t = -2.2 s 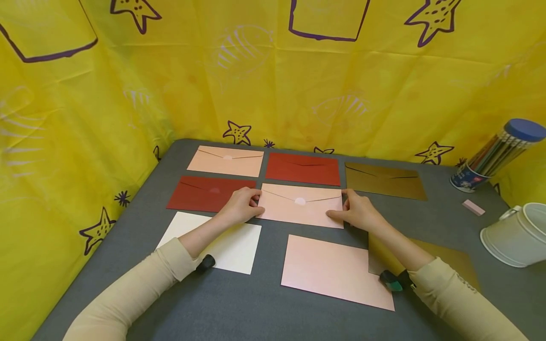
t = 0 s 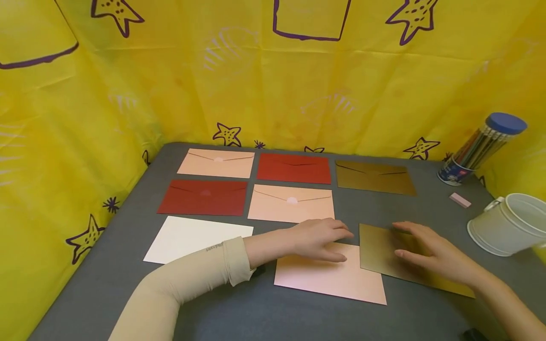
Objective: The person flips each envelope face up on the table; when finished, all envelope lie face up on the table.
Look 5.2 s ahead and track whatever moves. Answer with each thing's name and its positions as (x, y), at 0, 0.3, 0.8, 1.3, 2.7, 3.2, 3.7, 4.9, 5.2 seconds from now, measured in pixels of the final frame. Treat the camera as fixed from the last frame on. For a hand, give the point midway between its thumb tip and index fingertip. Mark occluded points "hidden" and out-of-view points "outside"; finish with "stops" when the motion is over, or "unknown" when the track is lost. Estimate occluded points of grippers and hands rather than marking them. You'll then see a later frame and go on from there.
gold envelope: (410, 259) (410, 259) (408, 257) (408, 257) (415, 235) (395, 222) (387, 219) stops
left hand: (347, 250) (362, 259) (370, 260) (368, 262) (360, 226) (350, 217) (347, 212) (306, 250) (294, 267)
right hand: (395, 240) (407, 257) (409, 263) (408, 263) (444, 246) (436, 231) (425, 222) (367, 244) (356, 270)

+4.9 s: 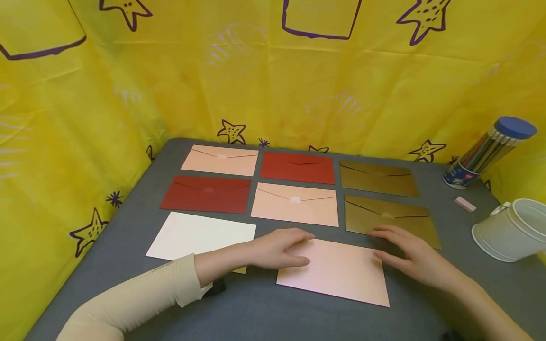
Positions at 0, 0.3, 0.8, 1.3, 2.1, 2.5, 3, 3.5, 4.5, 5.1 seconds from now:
pink envelope: (333, 269) (333, 269) (332, 267) (332, 268) (334, 247) (324, 258) (323, 269) stops
left hand: (310, 250) (298, 267) (294, 272) (293, 276) (288, 250) (283, 231) (279, 241) (278, 242) (278, 243) (253, 245)
right hand: (372, 245) (360, 272) (362, 282) (363, 282) (376, 258) (366, 244) (356, 251) (355, 252) (356, 252) (324, 241)

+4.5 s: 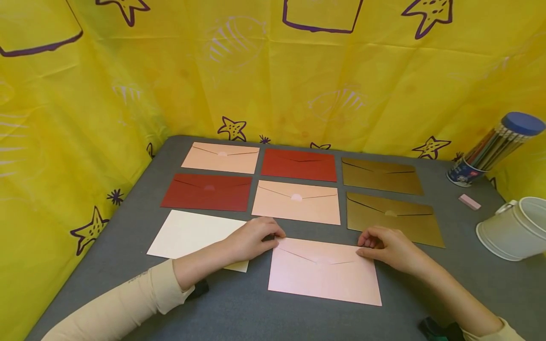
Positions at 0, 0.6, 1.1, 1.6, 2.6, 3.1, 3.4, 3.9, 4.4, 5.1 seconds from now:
white envelope: (204, 239) (204, 239) (204, 239) (204, 239) (204, 237) (193, 225) (188, 233) (186, 254) stops
left hand: (279, 242) (253, 244) (201, 246) (177, 245) (172, 246) (153, 231) (152, 221) (168, 228) (172, 231) (172, 233)
right hand: (357, 252) (325, 240) (262, 242) (235, 252) (231, 260) (223, 234) (225, 223) (231, 240) stops

